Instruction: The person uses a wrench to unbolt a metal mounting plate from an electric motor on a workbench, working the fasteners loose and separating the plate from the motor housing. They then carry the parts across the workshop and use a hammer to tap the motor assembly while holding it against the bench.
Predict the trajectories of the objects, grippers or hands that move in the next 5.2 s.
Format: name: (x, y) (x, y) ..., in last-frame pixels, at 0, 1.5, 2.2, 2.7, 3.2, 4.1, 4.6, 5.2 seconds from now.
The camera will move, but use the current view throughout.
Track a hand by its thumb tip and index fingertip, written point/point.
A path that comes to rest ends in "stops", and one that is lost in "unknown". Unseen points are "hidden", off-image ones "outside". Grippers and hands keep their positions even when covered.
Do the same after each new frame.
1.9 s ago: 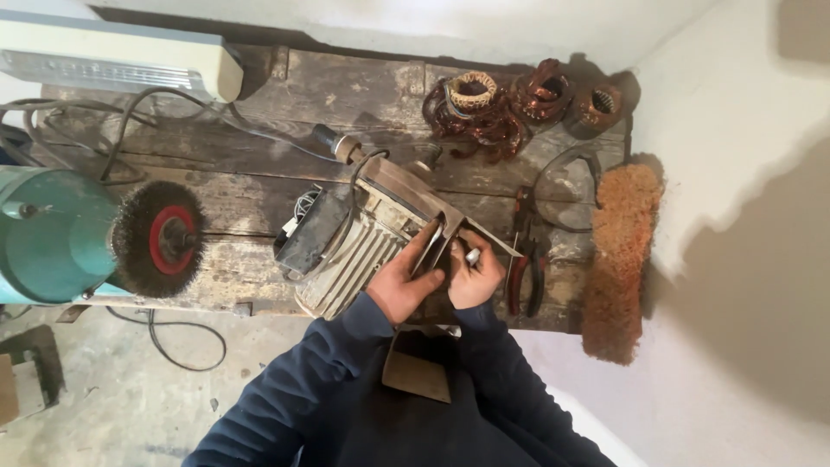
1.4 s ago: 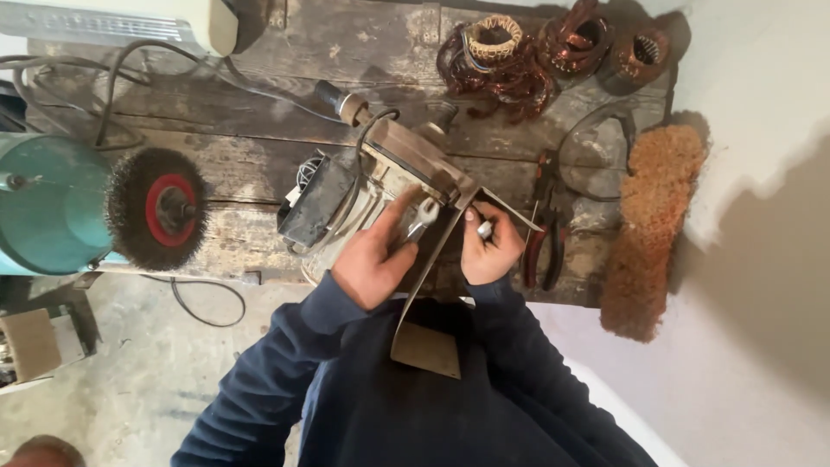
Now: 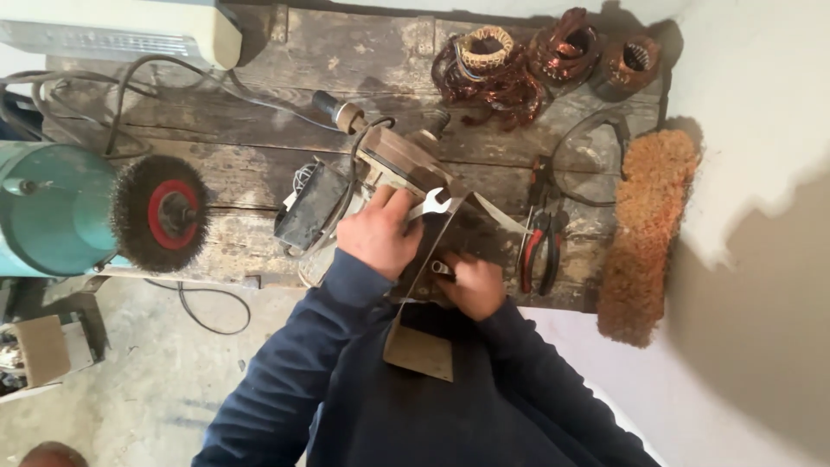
silver combination wrench: (418, 211) (334, 395) outside outside outside (228, 398) outside (291, 379)
silver combination wrench: (447, 270) (398, 385) outside outside outside (263, 378) (307, 374) (361, 360)
small rusty bolt: hidden (367, 377) outside outside outside hidden hidden hidden
left hand: (418, 220)/(415, 203) (350, 407)/(329, 374) outside outside outside (237, 402)/(226, 391) outside (298, 381)/(312, 376)
right hand: (432, 278)/(437, 253) (378, 372)/(368, 354) outside outside outside (255, 389)/(268, 379) (310, 387)/(307, 370) (356, 377)/(364, 356)

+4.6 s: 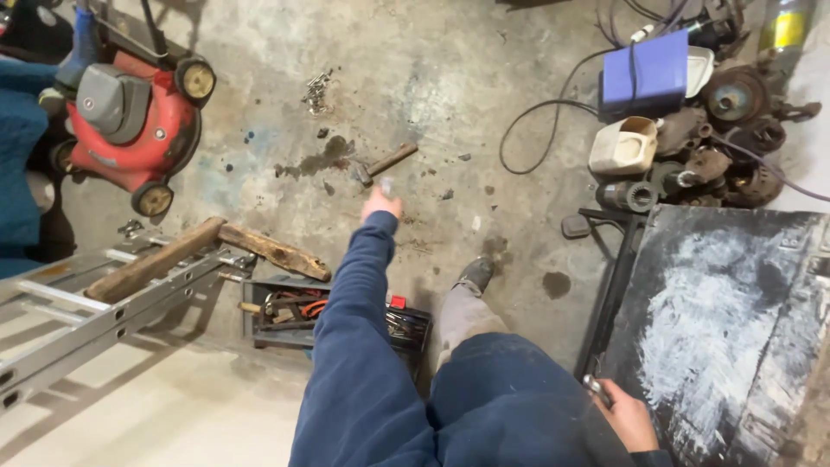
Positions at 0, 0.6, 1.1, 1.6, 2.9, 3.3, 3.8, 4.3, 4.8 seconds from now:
silver combination wrench: (386, 192) (575, 349) (735, 427) (732, 427) (645, 412) (648, 429) outside outside outside
silver combination wrench: (598, 390) (591, 434) outside outside outside outside outside outside outside
left hand: (398, 198)/(382, 190) (578, 365)/(572, 369) (768, 451)/(750, 446) (745, 451)/(728, 426) (643, 433)/(645, 429) (648, 449)/(658, 440) outside outside outside
right hand: (588, 397)/(593, 382) (581, 435)/(588, 430) outside outside outside outside outside outside outside

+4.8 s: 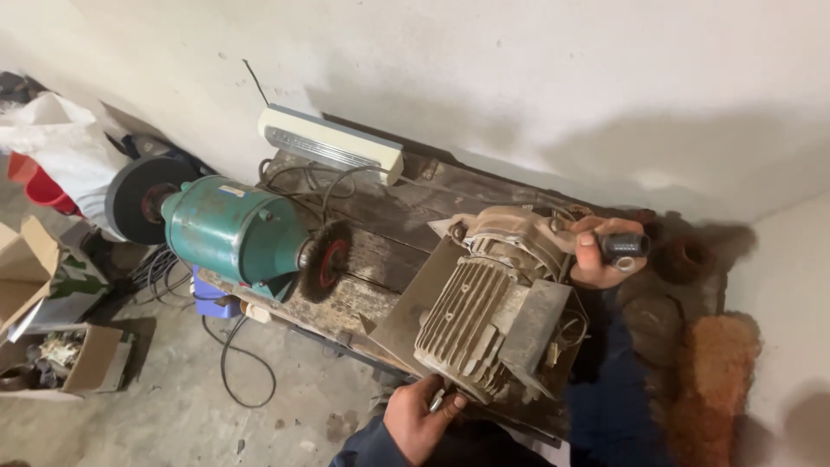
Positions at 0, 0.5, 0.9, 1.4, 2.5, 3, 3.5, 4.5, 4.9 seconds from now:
electric pump motor with mounting plate: (486, 298) (544, 318) (555, 341) (565, 362) (554, 360) stops
silver combination wrench: (437, 400) (498, 419) (527, 431) (525, 445) (471, 300) (486, 297) (506, 308) (507, 303) (499, 291)
silver combination wrench: (620, 263) (665, 292) (646, 330) (656, 358) outside (575, 421) (533, 375) (507, 369) (506, 371)
left hand: (463, 398)/(454, 384) (521, 420)/(513, 414) (539, 441)/(529, 434) (534, 456)/(524, 450) (472, 295)/(476, 296) (478, 297)/(481, 310) (504, 309)/(494, 321) (504, 299)/(503, 301) (501, 298)/(502, 303)
right hand: (586, 237)/(615, 237) (663, 279)/(646, 252) (673, 312)/(644, 317) (670, 335)/(651, 363) outside (572, 440)/(589, 410) (532, 385)/(540, 367) (502, 378)/(516, 360) (502, 380)/(514, 363)

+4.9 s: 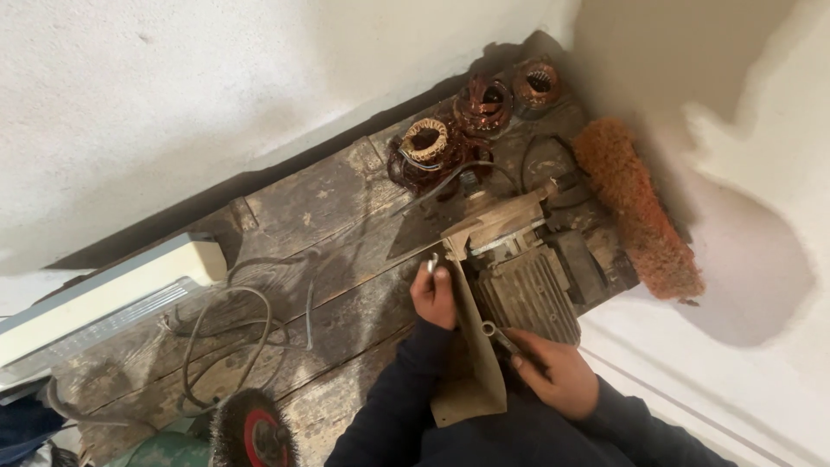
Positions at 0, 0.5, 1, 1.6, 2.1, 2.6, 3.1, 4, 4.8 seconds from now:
silver combination wrench: (432, 266) (445, 264) (450, 262) (450, 264) (450, 263) (450, 266) (457, 266) (456, 267) (464, 267)
silver combination wrench: (511, 346) (515, 352) (517, 352) (518, 348) (531, 324) (495, 269) (493, 256) (492, 263) (501, 274)
left hand: (440, 272)/(443, 272) (450, 276)/(440, 254) (449, 271)/(440, 246) (444, 291)/(434, 246) (451, 274)/(441, 248) (452, 276)/(443, 253) (459, 278)/(449, 255) (457, 279)/(449, 261) (461, 280)/(455, 263)
right hand: (516, 360)/(508, 330) (518, 364)/(509, 334) (520, 367)/(513, 335) (523, 362)/(515, 331) (533, 344)/(527, 310) (500, 275)/(488, 247) (496, 260)/(481, 241) (498, 279)/(480, 245) (492, 286)/(507, 287)

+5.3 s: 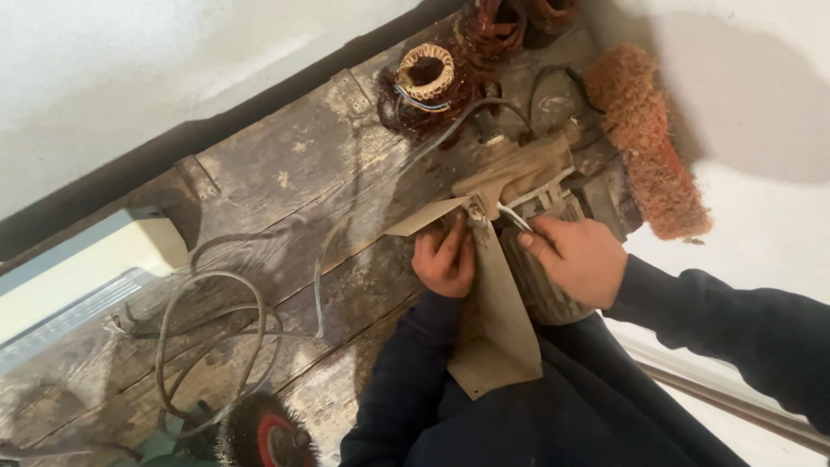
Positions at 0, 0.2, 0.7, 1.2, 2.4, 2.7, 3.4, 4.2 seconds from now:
silver combination wrench: (525, 227) (525, 227) (524, 237) (519, 238) (571, 173) (551, 165) (657, 186) (579, 217)
left hand: (468, 234)/(462, 215) (465, 231)/(457, 215) (465, 233)/(456, 220) (456, 232)/(453, 217) (565, 274)/(481, 226) (534, 270)/(482, 228) (541, 264)/(494, 221) (552, 273)/(492, 227)
right hand: (522, 239)/(534, 240) (520, 243)/(528, 242) (523, 252)/(554, 260) (532, 257)/(549, 261) (582, 155)/(570, 190) (550, 147)/(545, 171) (639, 207)/(619, 212) (588, 248)/(584, 245)

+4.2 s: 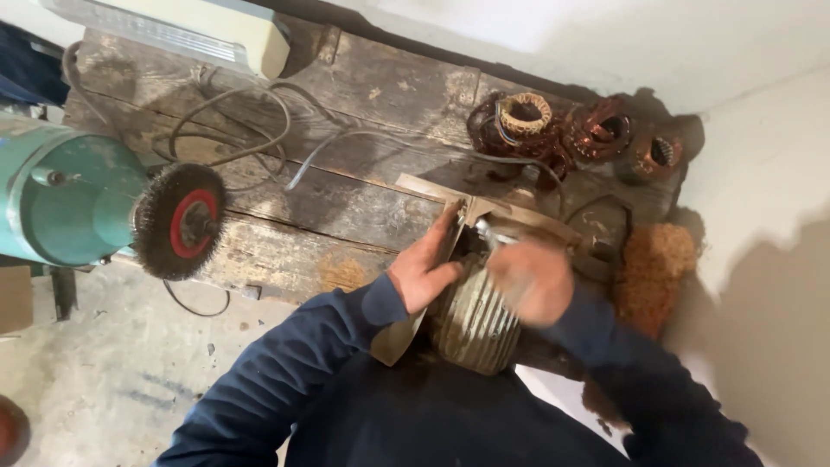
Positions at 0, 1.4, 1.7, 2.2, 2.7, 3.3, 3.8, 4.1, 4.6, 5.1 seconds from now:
silver combination wrench: (508, 241) (480, 277) (493, 310) (537, 196) (474, 291) (542, 213) (537, 209) (480, 280) (554, 241) (535, 194)
right hand: (494, 269)/(494, 266) (476, 308)/(472, 297) (479, 334)/(490, 315) (555, 178)/(543, 193) (474, 311)/(475, 303) (551, 205)/(545, 207) (546, 198)/(540, 201) (472, 306)/(479, 294) (568, 236)/(564, 232) (549, 173)/(540, 183)

